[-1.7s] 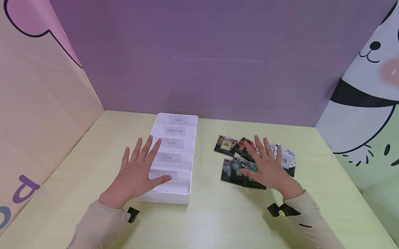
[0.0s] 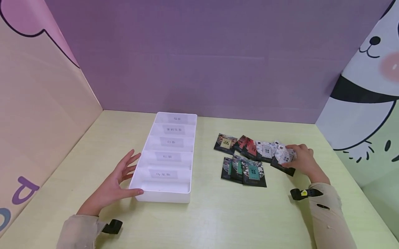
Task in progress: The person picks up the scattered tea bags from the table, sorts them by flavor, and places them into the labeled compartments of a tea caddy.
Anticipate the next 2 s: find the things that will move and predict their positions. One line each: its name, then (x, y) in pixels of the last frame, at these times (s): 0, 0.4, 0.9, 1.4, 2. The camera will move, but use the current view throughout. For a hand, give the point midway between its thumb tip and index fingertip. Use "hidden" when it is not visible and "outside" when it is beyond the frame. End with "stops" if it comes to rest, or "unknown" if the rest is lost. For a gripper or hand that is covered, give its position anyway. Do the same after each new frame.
white and black tea bag: (284, 159) (284, 159) (285, 158) (269, 145) (229, 131)
right hand: (277, 156) (280, 154) (283, 150) (268, 137) (228, 122)

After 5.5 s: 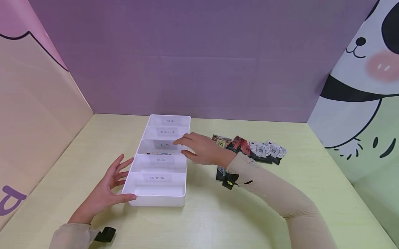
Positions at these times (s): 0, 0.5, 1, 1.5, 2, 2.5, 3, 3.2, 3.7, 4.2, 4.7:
white and black tea bag: (277, 153) (277, 153) (277, 153) (277, 153) (276, 154) (277, 154) (281, 151) (283, 149) (286, 143) (275, 136) (249, 132)
right hand: (174, 148) (211, 144) (242, 140) (263, 140) (266, 146) (269, 148) (279, 144) (282, 142) (285, 135) (274, 128) (249, 124)

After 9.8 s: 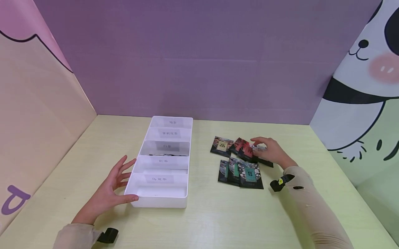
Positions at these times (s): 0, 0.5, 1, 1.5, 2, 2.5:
white and black tea bag: (262, 156) (263, 154) (266, 154) (266, 155) (260, 148) (250, 143)
right hand: (246, 145) (255, 148) (256, 148) (262, 147) (260, 140) (250, 136)

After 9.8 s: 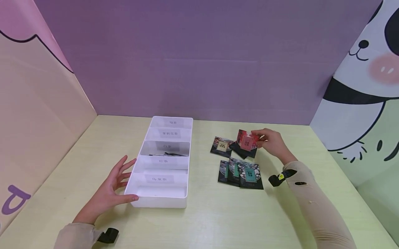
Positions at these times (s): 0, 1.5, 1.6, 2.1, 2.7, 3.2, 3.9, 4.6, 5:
red and black tea bags: (246, 143) (201, 138) (197, 139) (177, 151) (166, 168) (164, 173) stops
right hand: (248, 138) (205, 133) (202, 135) (182, 147) (170, 163) (171, 173) (173, 172) (195, 157) (207, 147)

